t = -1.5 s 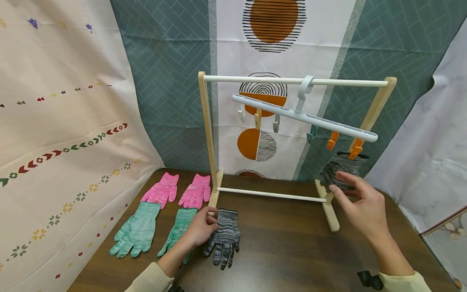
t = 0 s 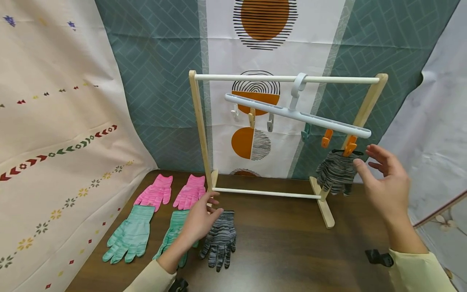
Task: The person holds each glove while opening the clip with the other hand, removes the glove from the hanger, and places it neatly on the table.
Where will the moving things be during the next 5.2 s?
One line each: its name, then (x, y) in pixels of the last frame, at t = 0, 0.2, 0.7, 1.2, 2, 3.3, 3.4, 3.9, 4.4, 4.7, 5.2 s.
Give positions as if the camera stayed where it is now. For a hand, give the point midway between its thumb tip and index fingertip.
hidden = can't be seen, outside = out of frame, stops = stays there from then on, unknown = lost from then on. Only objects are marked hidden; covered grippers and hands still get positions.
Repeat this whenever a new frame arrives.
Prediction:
gray striped knit glove: (338, 171) (338, 171) (338, 171) (337, 169) (316, 176) (299, 185) (299, 185) (298, 184) (294, 187) (289, 189) (284, 194)
pale blue clip hanger: (293, 114) (293, 114) (293, 114) (292, 113) (276, 114) (261, 114) (261, 113) (261, 114) (262, 113) (263, 113) (269, 114)
left hand: (219, 202) (225, 198) (247, 187) (265, 183) (280, 175) (293, 166) (293, 166) (293, 167) (291, 171) (286, 174) (278, 178)
right hand: (363, 153) (360, 149) (352, 146) (349, 144) (328, 146) (311, 148) (311, 148) (311, 148) (311, 146) (313, 146) (320, 144)

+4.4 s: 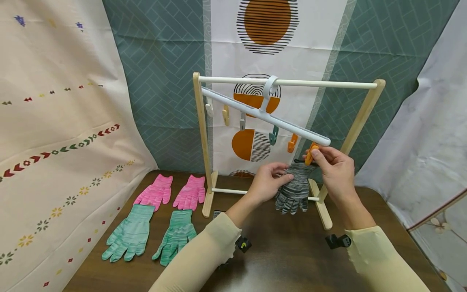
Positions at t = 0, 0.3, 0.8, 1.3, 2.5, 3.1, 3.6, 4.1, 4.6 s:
gray striped knit glove: (293, 187) (289, 189) (283, 194) (276, 197) (265, 206) (262, 214) (260, 224) (260, 232) (260, 238)
pale blue clip hanger: (263, 115) (264, 115) (270, 116) (273, 115) (277, 116) stops
left hand: (290, 172) (286, 175) (278, 179) (270, 182) (257, 188) (255, 197) (255, 205) (256, 212) (255, 218)
right hand: (311, 148) (313, 148) (319, 146) (324, 146) (335, 146) (334, 147) (332, 152) (334, 161) (334, 171)

